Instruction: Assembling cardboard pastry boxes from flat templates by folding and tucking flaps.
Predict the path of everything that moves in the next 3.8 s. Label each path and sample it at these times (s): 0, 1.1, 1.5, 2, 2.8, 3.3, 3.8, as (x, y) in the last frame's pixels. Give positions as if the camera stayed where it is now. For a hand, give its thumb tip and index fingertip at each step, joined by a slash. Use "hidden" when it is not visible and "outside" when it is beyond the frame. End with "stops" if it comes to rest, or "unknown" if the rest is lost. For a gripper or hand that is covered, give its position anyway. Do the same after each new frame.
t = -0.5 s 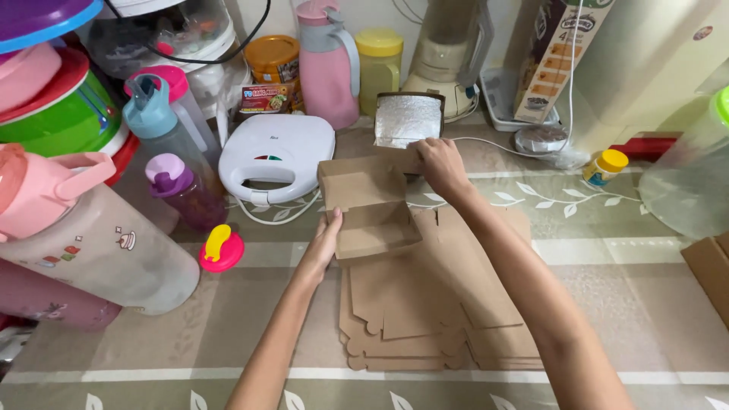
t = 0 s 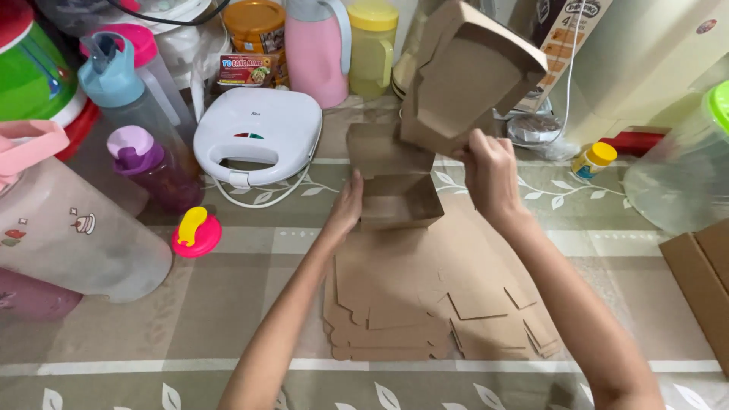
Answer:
plain brown cardboard pastry box: (391, 178) (394, 174) (395, 166) (395, 165) (403, 159) (410, 122) (403, 124)
brown cardboard pastry box with shiny lining: (469, 77) (411, 160) (408, 160) (412, 175) (409, 173) (411, 130) (404, 129)
left hand: (357, 167)/(354, 174) (359, 176)/(364, 173) (359, 169)/(360, 172) (372, 169)/(358, 171) (363, 181)/(357, 169) (381, 144)/(365, 138) (377, 142)/(361, 142)
right hand: (454, 151)/(466, 155) (433, 214)/(422, 210) (382, 219)/(394, 202) (371, 242)/(388, 213) (445, 174)/(435, 179) (444, 132)/(437, 137) (430, 143)/(430, 146)

